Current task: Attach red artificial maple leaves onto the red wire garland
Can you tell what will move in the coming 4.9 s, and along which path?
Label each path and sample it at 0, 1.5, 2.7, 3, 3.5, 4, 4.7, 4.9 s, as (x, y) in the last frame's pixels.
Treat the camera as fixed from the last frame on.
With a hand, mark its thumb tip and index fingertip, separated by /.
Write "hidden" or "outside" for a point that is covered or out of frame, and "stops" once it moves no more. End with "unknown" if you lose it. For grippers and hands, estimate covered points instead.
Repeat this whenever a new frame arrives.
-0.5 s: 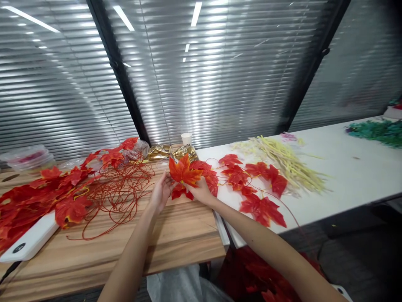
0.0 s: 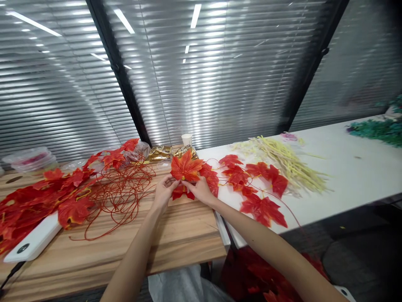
right hand: (183, 182)/(182, 177) (184, 179)/(182, 179) (182, 181)/(184, 189) (181, 181)/(181, 188) (180, 182)/(182, 192) stops

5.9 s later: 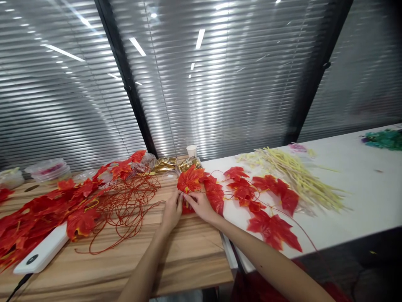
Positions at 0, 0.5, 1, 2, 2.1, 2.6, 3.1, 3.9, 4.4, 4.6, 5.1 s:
red-orange maple leaf sprig: (191, 180) (191, 181) (193, 183) (193, 183) (192, 182) (191, 180) (199, 178) (199, 180) (207, 163) (213, 160) (192, 166)
right hand: (185, 195)/(187, 205) (185, 196)/(188, 207) (184, 198)/(182, 200) (184, 198)/(182, 201) (184, 197)/(183, 203) (186, 194)/(187, 203) (190, 189)/(190, 197) (210, 173)/(211, 173) (220, 167)/(222, 168) (223, 167)/(226, 167) (213, 171)/(214, 167)

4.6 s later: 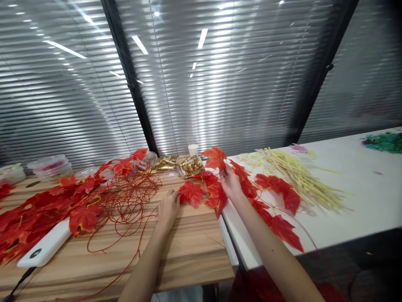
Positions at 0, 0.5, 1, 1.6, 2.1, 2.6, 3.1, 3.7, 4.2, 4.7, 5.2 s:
red-orange maple leaf sprig: (215, 159) (193, 164) (177, 181) (181, 187) (177, 191) (177, 191) (175, 190) (189, 201) hidden hidden hidden
red maple leaf sprig with yellow edges: (84, 219) (84, 219) (84, 219) (84, 219) (84, 219) (84, 215) (149, 153) (177, 191) (180, 194) stops
left hand: (179, 196)/(181, 196) (185, 194)/(182, 194) (183, 194)/(187, 190) (174, 187)/(177, 185) (94, 191)/(96, 185) (89, 196)/(88, 197) (164, 173)/(164, 172) (184, 195)/(184, 191) (188, 198)/(188, 193) stops
right hand: (225, 166)/(227, 166) (215, 170)/(216, 166) (197, 188)/(190, 184) (195, 192)/(187, 188) (194, 194)/(187, 191) (193, 195)/(186, 194) (193, 195)/(188, 196) (194, 191)/(189, 190) (192, 195)/(188, 194) stops

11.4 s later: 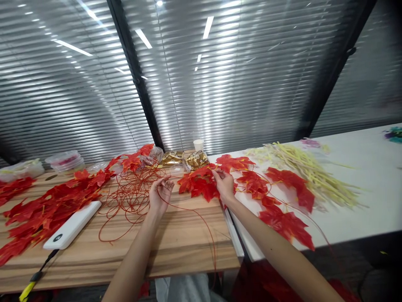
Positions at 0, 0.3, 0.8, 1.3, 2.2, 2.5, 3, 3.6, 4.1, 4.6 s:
red maple leaf sprig with yellow edges: hidden (197, 182) (196, 183) (191, 182) stops
left hand: (163, 180)/(162, 186) (167, 179)/(168, 183) (182, 185)/(185, 189) (187, 188)/(189, 193) (192, 191)/(193, 196) (192, 191)/(194, 196) (192, 191)/(194, 198) stops

